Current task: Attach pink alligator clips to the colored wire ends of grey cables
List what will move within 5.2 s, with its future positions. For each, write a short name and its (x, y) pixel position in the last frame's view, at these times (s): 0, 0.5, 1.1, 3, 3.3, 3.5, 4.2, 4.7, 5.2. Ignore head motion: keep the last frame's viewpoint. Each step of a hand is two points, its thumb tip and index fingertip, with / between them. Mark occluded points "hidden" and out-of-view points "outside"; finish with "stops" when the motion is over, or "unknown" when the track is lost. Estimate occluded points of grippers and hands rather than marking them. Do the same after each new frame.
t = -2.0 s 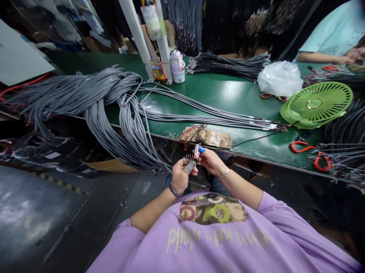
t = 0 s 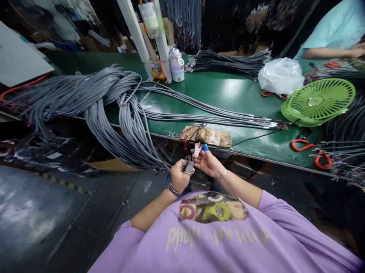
bunch of grey cables with colored wire ends: (189, 163) (182, 144) hidden hidden hidden hidden hidden hidden hidden
bunch of grey cables with white sleeves: (259, 124) (259, 124) (256, 122) (175, 169) (182, 170) (182, 166) (184, 173) (186, 179) (185, 183)
left hand: (192, 164)/(191, 166) (190, 147)/(189, 142) (195, 119)/(196, 114) (182, 181)/(190, 190) (189, 182)/(187, 195) (193, 185)/(192, 188) (190, 185)/(193, 186) (189, 192)/(189, 191) unknown
right hand: (203, 145)/(196, 153) (238, 133)/(235, 137) (242, 129)/(238, 130) (236, 147)/(231, 144) (195, 178)/(190, 175) (181, 175)/(187, 178) (188, 172)/(190, 178) (190, 182)/(180, 178) (184, 183)/(176, 177)

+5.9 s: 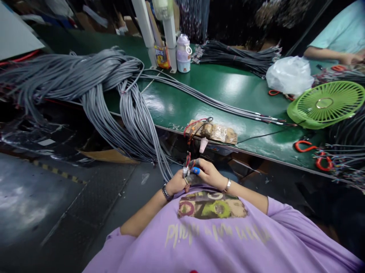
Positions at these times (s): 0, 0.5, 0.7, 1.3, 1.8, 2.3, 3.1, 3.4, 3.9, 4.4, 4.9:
bunch of grey cables with white sleeves: (186, 171) (185, 166) (186, 166) (186, 167) (183, 165) (184, 164) (186, 157) stops
left hand: (200, 178)/(190, 187) (197, 169)/(197, 178) (199, 168)/(198, 177) (200, 171)/(196, 171) (196, 166)/(194, 170) (197, 167)/(194, 168) (199, 162)/(197, 164) (200, 161)/(197, 163) (201, 161)/(197, 162) (201, 164)/(198, 167) (200, 161)/(197, 163)
right hand: (193, 170)/(190, 168) (195, 164)/(197, 164) (197, 164)/(199, 163) (194, 166)/(198, 167) (196, 164)/(198, 166) (193, 163)/(195, 163) (209, 138)/(201, 148) (206, 138)/(199, 146) (205, 136)/(199, 143) stops

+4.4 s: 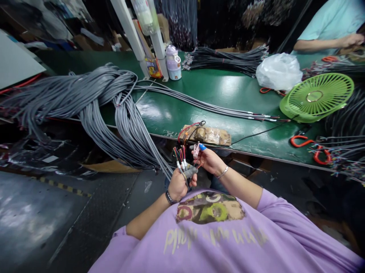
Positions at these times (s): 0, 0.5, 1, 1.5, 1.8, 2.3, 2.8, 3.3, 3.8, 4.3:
right hand: (200, 143)/(193, 149) (199, 141)/(194, 148) (194, 162)/(194, 164) (192, 166)/(194, 168) (199, 157)/(197, 163) (200, 144)/(198, 153) (201, 142)/(195, 151) (203, 140)/(194, 148) stops

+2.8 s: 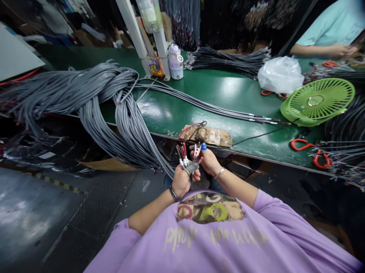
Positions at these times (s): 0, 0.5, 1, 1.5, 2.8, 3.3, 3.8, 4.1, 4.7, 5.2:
right hand: (202, 143)/(195, 152) (204, 140)/(194, 148) (201, 142)/(195, 149) (203, 141)/(195, 148) (194, 166)/(195, 166) (194, 165)/(197, 167) (204, 141)/(197, 151) (199, 141)/(195, 149) (200, 142)/(194, 148) (199, 145)/(195, 149)

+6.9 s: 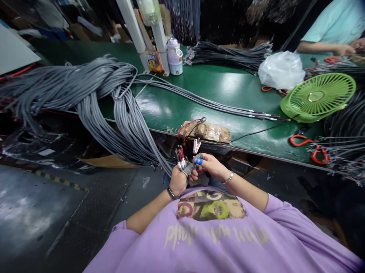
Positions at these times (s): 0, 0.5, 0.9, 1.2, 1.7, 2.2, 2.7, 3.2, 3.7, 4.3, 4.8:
bunch of grey cables with white sleeves: (182, 165) (180, 163) (181, 164) (183, 165) (178, 163) (179, 160) (184, 157) (183, 160) (182, 158) (180, 161) (181, 158)
left hand: (194, 164)/(194, 170) (193, 162)/(192, 167) (193, 163)/(192, 167) (195, 165)/(194, 169) (191, 162)/(190, 166) (192, 162)/(191, 166) (196, 159)/(196, 163) (196, 161)/(195, 166) (195, 160)/(194, 164) stops
right hand: (194, 160)/(196, 162) (193, 162)/(195, 163) (191, 160)/(194, 162) (190, 161)/(193, 162) (191, 159)/(195, 162) (202, 144)/(197, 152) (201, 139)/(193, 147) (202, 138)/(193, 146) stops

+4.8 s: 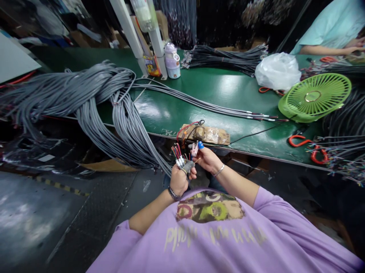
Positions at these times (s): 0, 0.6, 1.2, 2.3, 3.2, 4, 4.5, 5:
bunch of grey cables with white sleeves: (180, 162) (178, 164) (183, 161) (181, 162) (181, 168) (180, 169) (180, 169) (183, 170)
left hand: (193, 161)/(193, 165) (191, 164)/(191, 167) (196, 161)/(195, 165) (193, 162)/(194, 166) (193, 168)/(193, 174) (192, 168)/(190, 174) (192, 168)/(191, 174) (194, 171)/(194, 177)
right hand: (198, 141)/(192, 147) (198, 142)/(192, 147) (197, 141)/(192, 147) (200, 142)/(195, 150) (189, 166)/(193, 164) (193, 163)/(193, 163) (192, 168)/(193, 168) (193, 160)/(198, 164)

